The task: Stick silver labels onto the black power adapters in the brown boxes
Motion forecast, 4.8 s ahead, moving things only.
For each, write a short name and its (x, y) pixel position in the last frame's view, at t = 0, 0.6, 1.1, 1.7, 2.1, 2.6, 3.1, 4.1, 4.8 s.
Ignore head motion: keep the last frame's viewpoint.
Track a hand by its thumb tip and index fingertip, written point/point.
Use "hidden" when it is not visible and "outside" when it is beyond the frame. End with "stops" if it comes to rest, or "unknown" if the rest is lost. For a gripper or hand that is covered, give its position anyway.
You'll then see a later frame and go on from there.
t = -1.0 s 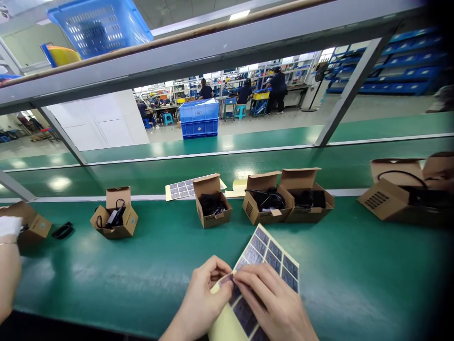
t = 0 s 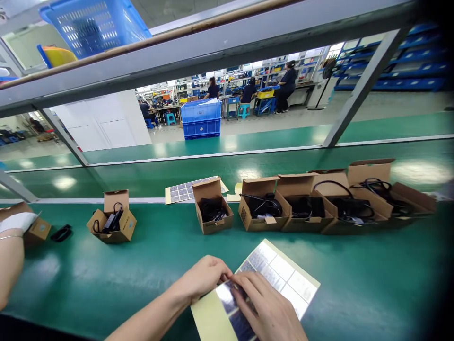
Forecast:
yellow backing sheet of silver labels: (254, 296) (255, 288) (208, 271) stops
brown cardboard box: (213, 209) (213, 209) (217, 210) (211, 211) (208, 211) (211, 211) (206, 220) stops
black power adapter with cable: (212, 209) (212, 209) (212, 209) (213, 210) (208, 207) (212, 201) (204, 211) (205, 212) (192, 203)
silver label: (227, 296) (227, 321) (264, 235) (206, 185) (206, 182) (221, 168) (197, 186) (199, 184) (212, 193)
left hand: (228, 271)/(233, 279) (229, 275)/(226, 281) (209, 201)/(211, 204) (212, 210)/(209, 204) (203, 200)/(199, 199) (209, 216)/(203, 210) (199, 211)/(200, 209) (210, 208)/(206, 212) (192, 213)/(191, 196)
right hand: (238, 288)/(230, 281) (247, 316)/(243, 332) (278, 231)/(276, 233) (213, 211)/(209, 184) (212, 208)/(208, 184) (227, 190)/(224, 171) (212, 201)/(198, 186) (214, 223)/(203, 185) (217, 188)/(220, 191)

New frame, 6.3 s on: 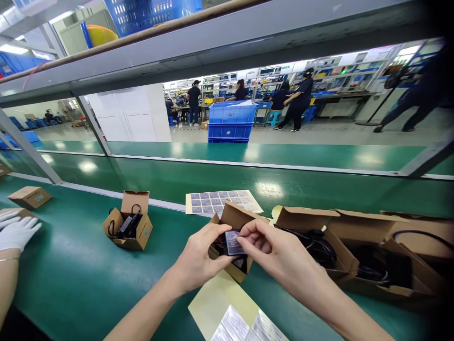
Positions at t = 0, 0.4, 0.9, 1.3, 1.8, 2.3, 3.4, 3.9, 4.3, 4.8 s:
yellow backing sheet of silver labels: (231, 314) (231, 314) (231, 314) outside outside outside outside outside outside outside
brown cardboard box: (234, 248) (234, 248) (210, 231) (147, 217) (138, 218) stops
brown cardboard box: (306, 244) (306, 244) (306, 244) (306, 244) (306, 244) (306, 244) (306, 244) (306, 244) (312, 250) (328, 264)
black power adapter with cable: (233, 243) (236, 243) (207, 226) (140, 212) (134, 213) stops
black power adapter with cable: (312, 249) (312, 249) (312, 249) (312, 249) (312, 249) (312, 249) (312, 249) (312, 249) (312, 249) (323, 259)
silver label: (235, 243) (237, 243) (206, 226) (139, 213) (134, 214) stops
silver label: hidden hidden hidden outside outside outside outside outside (356, 312) (369, 182)
left hand: (229, 256)/(234, 230) (233, 255)/(235, 230) (201, 235)/(206, 222) (142, 213)/(147, 197) outside/(247, 327) outside outside outside (298, 228)/(297, 233) (337, 230)/(336, 233)
right hand: (239, 236)/(242, 238) (244, 226)/(230, 232) (283, 272)/(271, 258) outside/(255, 325) outside/(262, 335) outside outside outside unknown

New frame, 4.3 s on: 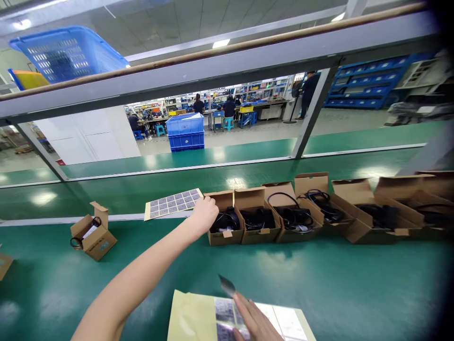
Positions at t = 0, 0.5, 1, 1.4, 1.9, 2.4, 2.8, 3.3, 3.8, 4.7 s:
brown cardboard box: (223, 222) (221, 226) (221, 219) (221, 219) (221, 219) (221, 219) (221, 219) (221, 219) (221, 219) (191, 211)
black power adapter with cable: (226, 221) (220, 224) (226, 215) (218, 203) (221, 207) (226, 227) (226, 227) (225, 227) (227, 224) (194, 218)
silver label: (224, 248) (230, 171) (241, 178) (247, 178) (230, 168) (224, 225) (224, 224) (224, 224) (227, 221) (194, 219)
left hand: (214, 209)/(214, 213) (223, 203)/(226, 205) (232, 225)/(232, 210) (216, 196)/(218, 199) (220, 220)/(219, 201) (219, 238)/(221, 216) (222, 237)/(222, 216) (223, 237)/(222, 215) (224, 234)/(224, 214) (191, 223)/(192, 218)

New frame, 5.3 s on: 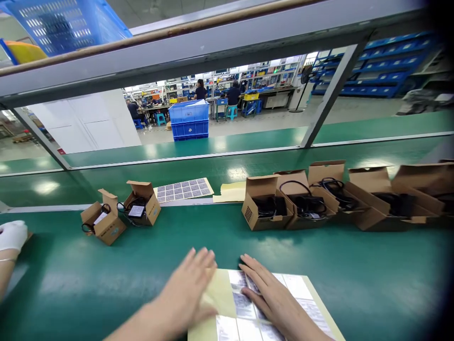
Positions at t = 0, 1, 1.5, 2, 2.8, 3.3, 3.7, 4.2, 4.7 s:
yellow backing sheet of silver labels: (259, 308) (267, 311) (265, 312) (246, 304) (217, 274) stops
brown cardboard box: (267, 206) (267, 206) (267, 206) (267, 206) (242, 215) (222, 210) stops
black power adapter with cable: (270, 206) (270, 206) (270, 206) (270, 206) (270, 206) (232, 206) (234, 202) (226, 190) (221, 198)
silver label: (227, 329) outside outside (247, 273) (261, 189) (240, 195) (239, 167) (225, 160) (234, 163)
left hand: (211, 304)/(215, 261) outside/(226, 332) outside/(225, 325) (228, 276)/(234, 265) (235, 212)/(235, 213) (211, 215)/(211, 216) (211, 203)/(218, 204) (212, 196)/(215, 195) (220, 213)/(220, 196)
right hand: (245, 289)/(237, 270) (243, 339)/(236, 334) outside unknown

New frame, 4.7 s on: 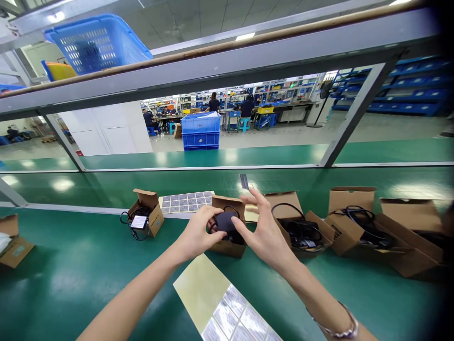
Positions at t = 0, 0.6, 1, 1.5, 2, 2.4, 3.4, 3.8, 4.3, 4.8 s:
brown cardboard box: (228, 231) (228, 231) (228, 231) (228, 231) (228, 231) (228, 231) (223, 225) (188, 220) (168, 213) (125, 216)
black power adapter with cable: (226, 222) (216, 210) (220, 220) (220, 222) (222, 221) (227, 223) (218, 226) (185, 224) (163, 216) (146, 217)
silver label: (244, 181) (243, 175) (235, 228) (229, 228) (229, 226) (230, 227) (219, 227) (188, 224) (164, 217) hidden
left hand: (226, 233)/(227, 214) (211, 220)/(206, 193) (219, 235)/(212, 202) (219, 238)/(215, 210) (222, 238)/(214, 211) (223, 237)/(217, 212) (212, 230)/(217, 224) (183, 231)/(185, 222) (163, 223)/(165, 219) (148, 226)/(148, 216)
right hand: (235, 216)/(245, 190) (251, 200)/(249, 181) (238, 215)/(242, 224) (232, 218)/(235, 225) (231, 217)/(235, 225) (226, 218)/(229, 211) (256, 236)/(251, 222) (189, 228)/(188, 212) (197, 230)/(190, 229) (248, 332)/(244, 295)

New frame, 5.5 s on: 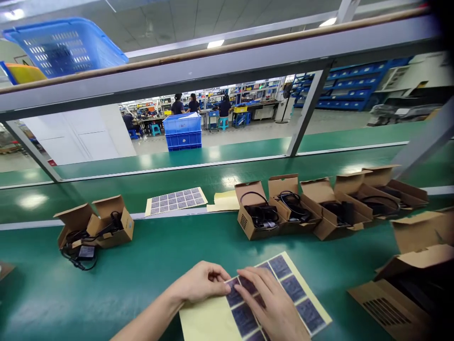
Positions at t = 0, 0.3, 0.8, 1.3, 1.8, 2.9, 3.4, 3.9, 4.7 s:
yellow backing sheet of silver labels: (255, 305) (256, 298) (270, 299) (261, 298) (247, 290) stops
brown cardboard box: (258, 213) (258, 213) (258, 213) (258, 213) (260, 213) (187, 233) stops
black power adapter with cable: (262, 215) (262, 215) (262, 215) (262, 215) (262, 215) (189, 232) (187, 209) (194, 207) (183, 215)
silver label: (235, 292) (234, 299) (238, 302) (237, 307) hidden (182, 214) (189, 175) (206, 180) (183, 175)
left hand: (237, 290)/(234, 291) (241, 298)/(240, 291) (228, 297)/(232, 287) (238, 287)/(237, 288) (247, 218)/(240, 228) (185, 231)/(187, 228) (182, 209)/(186, 205) (187, 213)/(193, 224) (185, 226)/(188, 209)
right hand: (243, 285)/(239, 273) (242, 290)/(236, 282) (244, 292)/(240, 293) (244, 299)/(235, 294) unknown

